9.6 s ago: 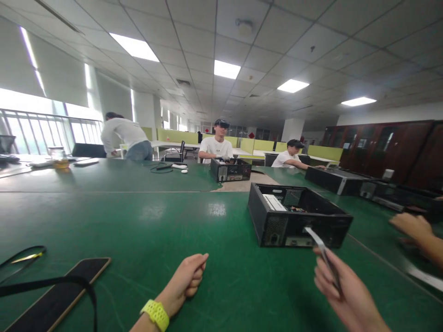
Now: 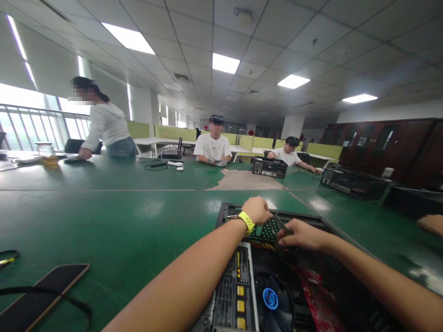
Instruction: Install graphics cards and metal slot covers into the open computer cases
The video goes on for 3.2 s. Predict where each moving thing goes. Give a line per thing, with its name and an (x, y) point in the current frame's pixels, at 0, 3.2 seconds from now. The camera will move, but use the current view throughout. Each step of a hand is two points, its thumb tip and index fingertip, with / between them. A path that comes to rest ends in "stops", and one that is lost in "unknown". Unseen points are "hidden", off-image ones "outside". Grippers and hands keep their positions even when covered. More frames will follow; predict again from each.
left hand: (272, 215)/(267, 219) (175, 210)/(173, 221)

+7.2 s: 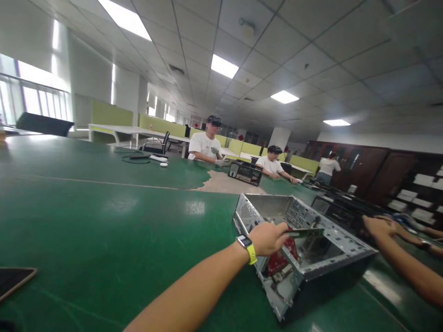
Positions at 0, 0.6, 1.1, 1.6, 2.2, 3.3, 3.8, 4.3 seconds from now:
metal slot cover: hidden hidden (277, 215) (242, 233) (235, 231) (230, 250) hidden hidden
silver computer case: (301, 249) (269, 263) (241, 276) (241, 276) (241, 276) (241, 276) (241, 276) (224, 240)
green RAM stick: (303, 232) (240, 252) (246, 237) (234, 242) (230, 243) hidden hidden hidden
left hand: (291, 238)/(287, 234) (229, 259)/(224, 265) (239, 226)/(244, 227) (225, 239)/(229, 234) (227, 236)/(225, 228) (224, 241)/(226, 241) (243, 248)/(246, 244) (167, 262)/(181, 245)

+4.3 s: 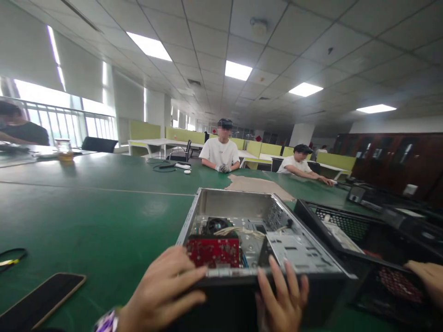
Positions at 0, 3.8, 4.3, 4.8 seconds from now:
silver computer case: (253, 254) (307, 178) stops
black computer case with mesh front and silver power supply: (363, 258) hidden (247, 195) (247, 195)
black computer case with white-labelled power supply: hidden outside outside (317, 249)

